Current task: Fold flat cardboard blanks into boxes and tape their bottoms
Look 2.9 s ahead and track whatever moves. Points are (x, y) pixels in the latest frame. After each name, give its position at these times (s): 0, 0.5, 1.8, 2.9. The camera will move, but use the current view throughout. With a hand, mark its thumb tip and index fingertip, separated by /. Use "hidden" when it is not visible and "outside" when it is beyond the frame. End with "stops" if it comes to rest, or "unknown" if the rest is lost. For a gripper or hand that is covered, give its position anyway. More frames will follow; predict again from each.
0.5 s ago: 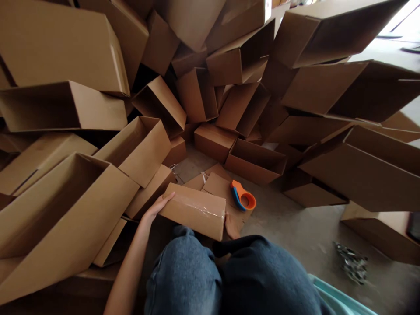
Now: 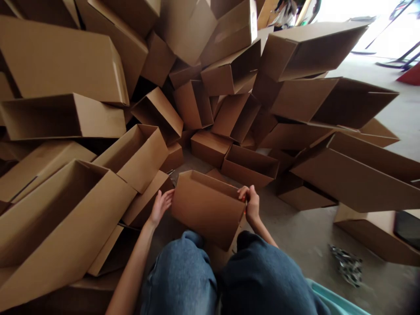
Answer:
left hand: (160, 189)/(176, 190) (181, 188)/(181, 188) unknown
right hand: (252, 187)/(239, 199) (222, 198)/(219, 186) (214, 213)/(210, 193) (220, 204)/(220, 187)

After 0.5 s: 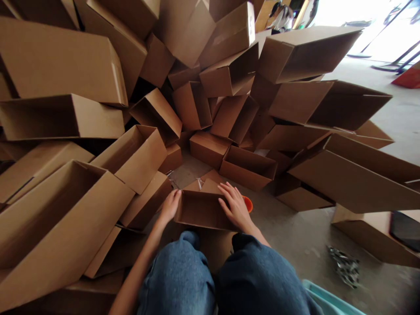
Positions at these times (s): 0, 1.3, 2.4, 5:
small cardboard box with taped bottom: (205, 211) (210, 212) (210, 212) (208, 193)
right hand: (221, 199)/(218, 186) (212, 214)/(209, 194) (218, 205)/(219, 188) (223, 206)/(222, 204)

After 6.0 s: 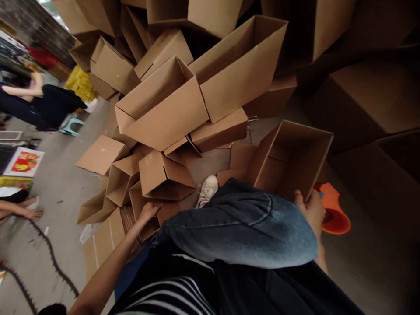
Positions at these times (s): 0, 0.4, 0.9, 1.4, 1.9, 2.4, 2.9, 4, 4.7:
small cardboard box with taped bottom: (291, 163) (291, 163) (291, 161) (293, 164) (292, 163) (296, 163) (297, 163) (298, 163) (301, 163)
open brown cardboard box: (164, 177) (164, 177) (159, 181) (172, 187) (172, 188) (167, 191) (163, 194) (162, 201) hidden
open brown cardboard box: (150, 212) (150, 211) (149, 222) (145, 212) (144, 207) (139, 207) (134, 207) (133, 191) hidden
left hand: (160, 206)/(159, 208) (163, 208)/(153, 203) (139, 186)/(141, 188) (153, 183)/(149, 186) (162, 193)/(160, 191) unknown
right hand: (297, 192)/(297, 189) (298, 193)/(298, 189) (300, 193)/(298, 189) (302, 195)/(300, 190) (302, 194)/(299, 190) (303, 195)/(301, 190) (302, 195)/(301, 191) (303, 196)/(302, 191) (303, 195)/(306, 190)

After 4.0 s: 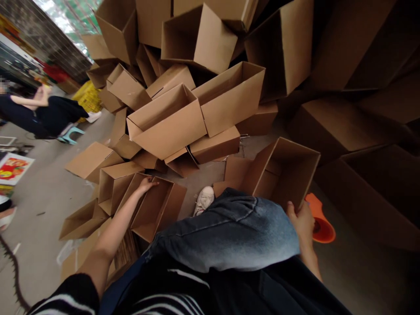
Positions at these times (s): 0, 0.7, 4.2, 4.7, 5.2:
small cardboard box with taped bottom: (283, 173) (287, 174) (261, 147) (275, 136) (275, 136)
right hand: (290, 203)/(289, 199) (290, 202)/(293, 199) (249, 162)/(240, 157) (236, 166)/(229, 166) (281, 193)/(290, 188)

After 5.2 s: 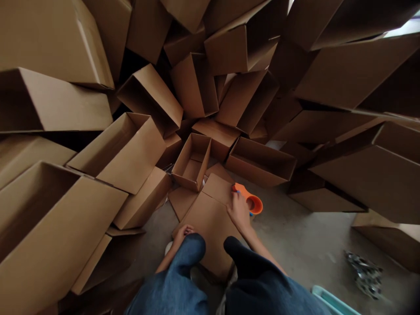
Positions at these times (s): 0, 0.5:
left hand: (190, 228)/(192, 226) (186, 227)/(187, 216)
right hand: (224, 204)/(226, 194) (243, 211)/(243, 201)

